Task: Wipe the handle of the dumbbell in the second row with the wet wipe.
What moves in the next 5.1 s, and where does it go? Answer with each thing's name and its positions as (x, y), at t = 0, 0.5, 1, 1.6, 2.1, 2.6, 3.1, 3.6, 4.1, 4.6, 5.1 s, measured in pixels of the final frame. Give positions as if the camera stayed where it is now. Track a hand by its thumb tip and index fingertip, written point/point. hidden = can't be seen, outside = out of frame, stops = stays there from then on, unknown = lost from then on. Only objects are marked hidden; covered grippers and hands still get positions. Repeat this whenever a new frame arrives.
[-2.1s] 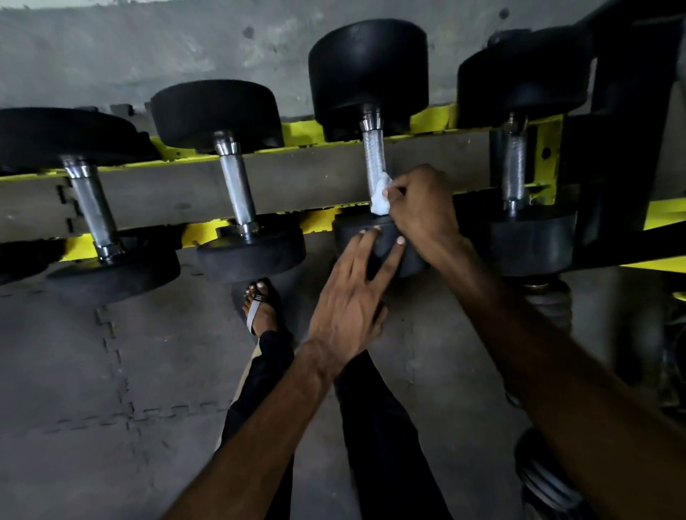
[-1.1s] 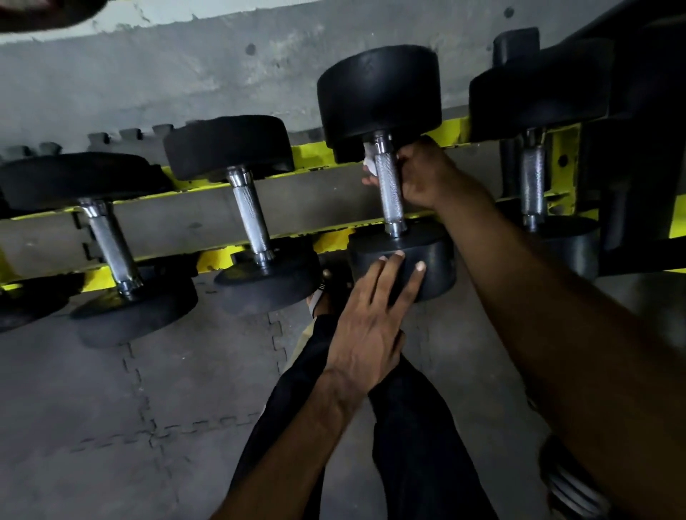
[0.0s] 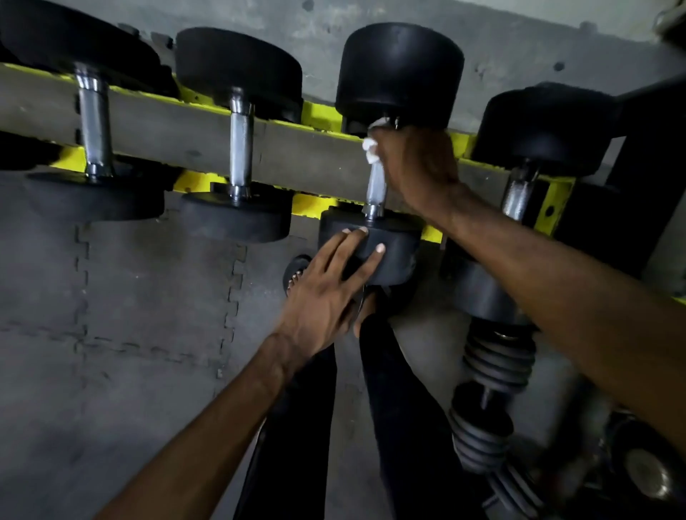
white wet wipe: (372, 146) (361, 207) (382, 199) (365, 193) (367, 161) (400, 137) (378, 127) (400, 139) (375, 195) (374, 197) (379, 155)
right hand: (376, 146)/(380, 148) (361, 204)/(367, 201) (378, 201)/(383, 197) (379, 196)/(372, 195) (388, 182)/(371, 167) (401, 137)/(408, 135) (368, 129)/(379, 132) (395, 140)/(395, 142) (391, 204)/(380, 201) (368, 204)/(374, 196) (374, 164)/(373, 160)

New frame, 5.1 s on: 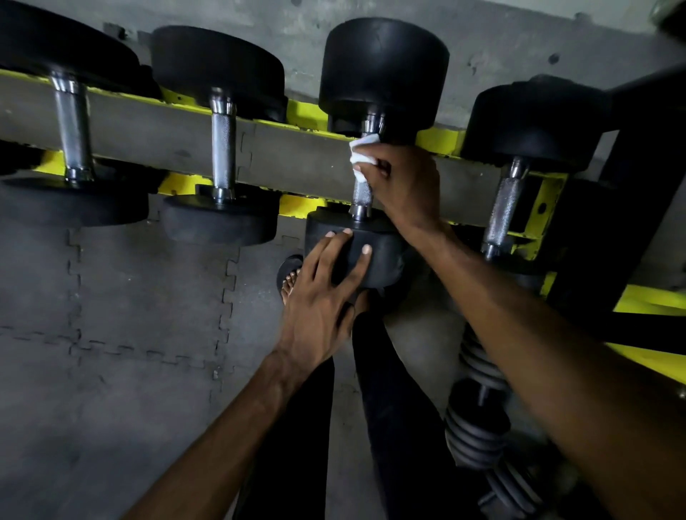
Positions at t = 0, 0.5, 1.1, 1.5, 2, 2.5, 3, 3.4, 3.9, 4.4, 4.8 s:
white wet wipe: (363, 153) (386, 134) (381, 198) (490, 225) (506, 205) (505, 187) (529, 180) (496, 169) (504, 244) (515, 211) (519, 183)
left hand: (351, 301)/(362, 247) (349, 298)/(362, 247) (352, 314)/(363, 247) (461, 335)/(489, 277) (481, 354)/(513, 289) (480, 354)/(510, 293) (481, 345)/(511, 289) stops
right hand: (358, 163)/(357, 159) (385, 130)/(386, 137) (384, 201)/(383, 211) (496, 229)/(492, 219) (503, 208)/(497, 200) (503, 184)/(502, 175) (518, 176)/(516, 186) (522, 188)/(508, 176) (504, 249)/(502, 240) (519, 210)/(526, 203) (513, 190)/(511, 188)

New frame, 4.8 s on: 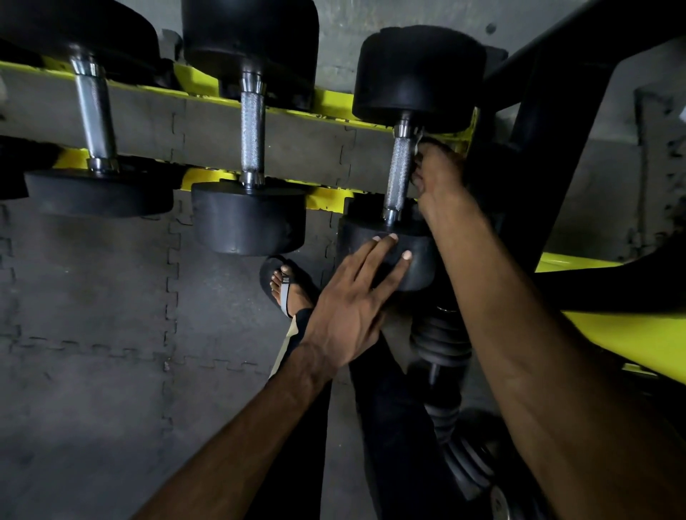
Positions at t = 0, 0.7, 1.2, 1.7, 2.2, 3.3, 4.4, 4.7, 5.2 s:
white wet wipe: (417, 145) (415, 143) (400, 196) (397, 167) (391, 154) (392, 135) (408, 138) (417, 142) (408, 149)
right hand: (414, 152)/(409, 150) (416, 141)/(420, 144) (406, 198)/(405, 184) (397, 172)/(390, 161) (380, 147)/(385, 149) (417, 159)/(409, 143) (408, 127)/(408, 146) (415, 142)/(409, 146) (421, 142)/(425, 145)

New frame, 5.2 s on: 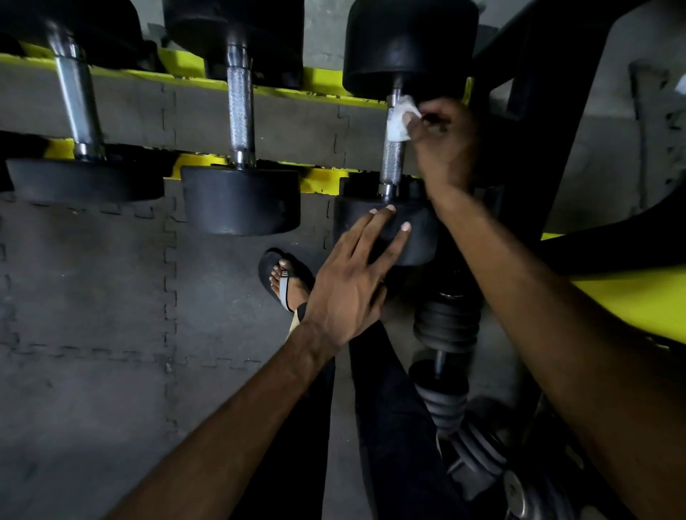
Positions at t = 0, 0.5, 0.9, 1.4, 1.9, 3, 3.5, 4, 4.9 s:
white wet wipe: (402, 119) (381, 188) (384, 123) (386, 106) (408, 171) (366, 148) (409, 112) (397, 137) (380, 134)
left hand: (379, 283)/(398, 221) (377, 285)/(397, 221) (378, 286)/(398, 220) (378, 286)/(398, 221) (377, 286)/(399, 220) (375, 286)/(399, 221) (373, 285)/(398, 219) (381, 277)/(398, 221) (368, 286)/(381, 212)
right hand: (415, 112)/(419, 114) (385, 177)/(369, 178) (383, 131)/(388, 124) (411, 124)/(397, 109) (408, 175)/(403, 173) (374, 133)/(379, 128) (410, 109)/(409, 114) (416, 155)/(405, 134) (371, 142)/(384, 136)

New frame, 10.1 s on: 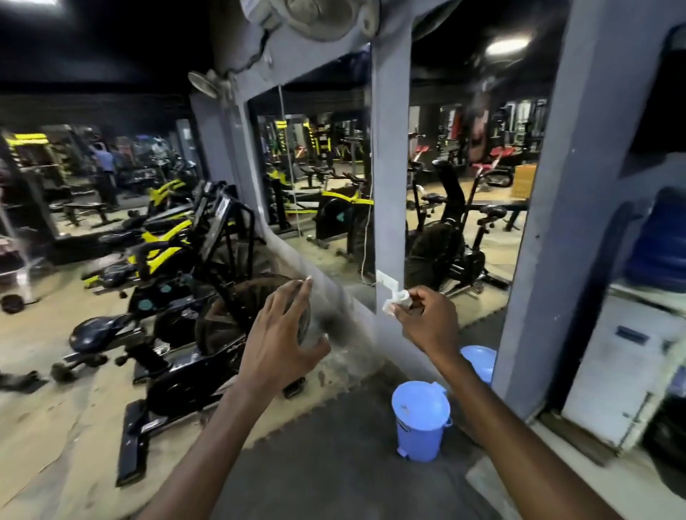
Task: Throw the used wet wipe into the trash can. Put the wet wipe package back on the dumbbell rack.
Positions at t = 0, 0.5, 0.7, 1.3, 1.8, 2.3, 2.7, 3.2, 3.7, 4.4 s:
white wet wipe: (398, 302) (430, 293) (437, 302) (430, 323) (428, 321) (428, 332) (421, 339) hidden hidden hidden
left hand: (325, 338)/(306, 280) (372, 302)/(364, 271) (382, 311)/(379, 280) (393, 307)/(399, 297) (396, 305)/(405, 298) (402, 313)/(413, 299) (403, 311)/(413, 298) (404, 310)/(414, 298) (410, 283)/(422, 268) (427, 267)/(441, 241)
right hand: (391, 307)/(402, 298) (421, 293)/(432, 292) (431, 300)/(439, 302) (426, 323)/(430, 323) (422, 320)/(428, 322) (422, 329)/(428, 334) (417, 341)/(427, 345) (429, 328)/(438, 327) (438, 285)/(455, 277) (464, 263)/(488, 247)

